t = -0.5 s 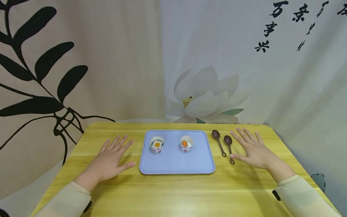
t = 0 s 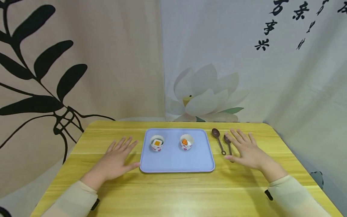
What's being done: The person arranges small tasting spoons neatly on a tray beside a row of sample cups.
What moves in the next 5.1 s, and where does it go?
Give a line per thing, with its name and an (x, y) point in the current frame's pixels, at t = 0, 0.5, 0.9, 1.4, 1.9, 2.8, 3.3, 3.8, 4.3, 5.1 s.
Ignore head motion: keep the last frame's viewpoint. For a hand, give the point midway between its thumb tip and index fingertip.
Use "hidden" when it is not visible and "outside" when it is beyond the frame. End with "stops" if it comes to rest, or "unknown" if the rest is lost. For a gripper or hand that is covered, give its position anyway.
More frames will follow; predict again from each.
left hand: (136, 151) (140, 153) (144, 153) (145, 157) (145, 159) stops
right hand: (222, 144) (216, 147) (211, 149) (206, 152) (204, 155) unknown

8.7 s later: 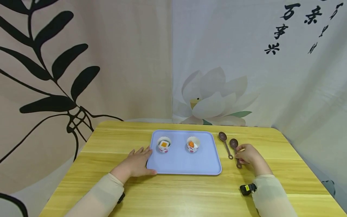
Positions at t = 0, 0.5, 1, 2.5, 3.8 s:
dark brown tasting spoon: (236, 152) (238, 152) (239, 150) (229, 142) (205, 140)
right hand: (233, 153) (234, 153) (235, 151) (223, 143) (200, 141)

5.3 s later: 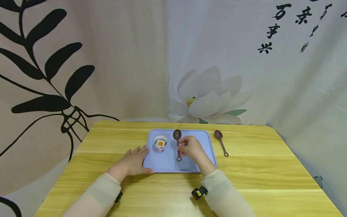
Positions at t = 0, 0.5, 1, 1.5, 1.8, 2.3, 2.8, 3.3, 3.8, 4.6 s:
dark brown tasting spoon: (178, 144) (176, 147) (174, 150) stops
right hand: (175, 146) (172, 149) (172, 152) (172, 152) (171, 152) (172, 152) (173, 152) (175, 148) (178, 144) (194, 139)

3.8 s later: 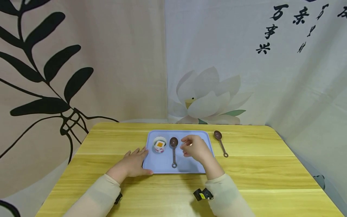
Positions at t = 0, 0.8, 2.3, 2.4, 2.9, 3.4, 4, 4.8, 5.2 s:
right hand: (178, 145) (193, 140) (213, 137) (214, 137) (216, 139) (218, 140) (218, 142) (217, 144) (216, 145)

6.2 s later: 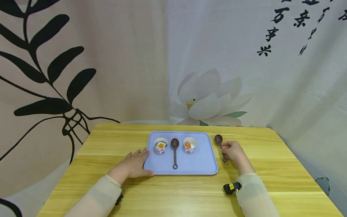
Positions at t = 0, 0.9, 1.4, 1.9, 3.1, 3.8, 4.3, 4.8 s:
dark brown tasting spoon: (221, 148) (221, 144) (217, 143) (211, 146) (204, 151) stops
right hand: (218, 148) (217, 144) (214, 144) (207, 146) (201, 150) (200, 152) stops

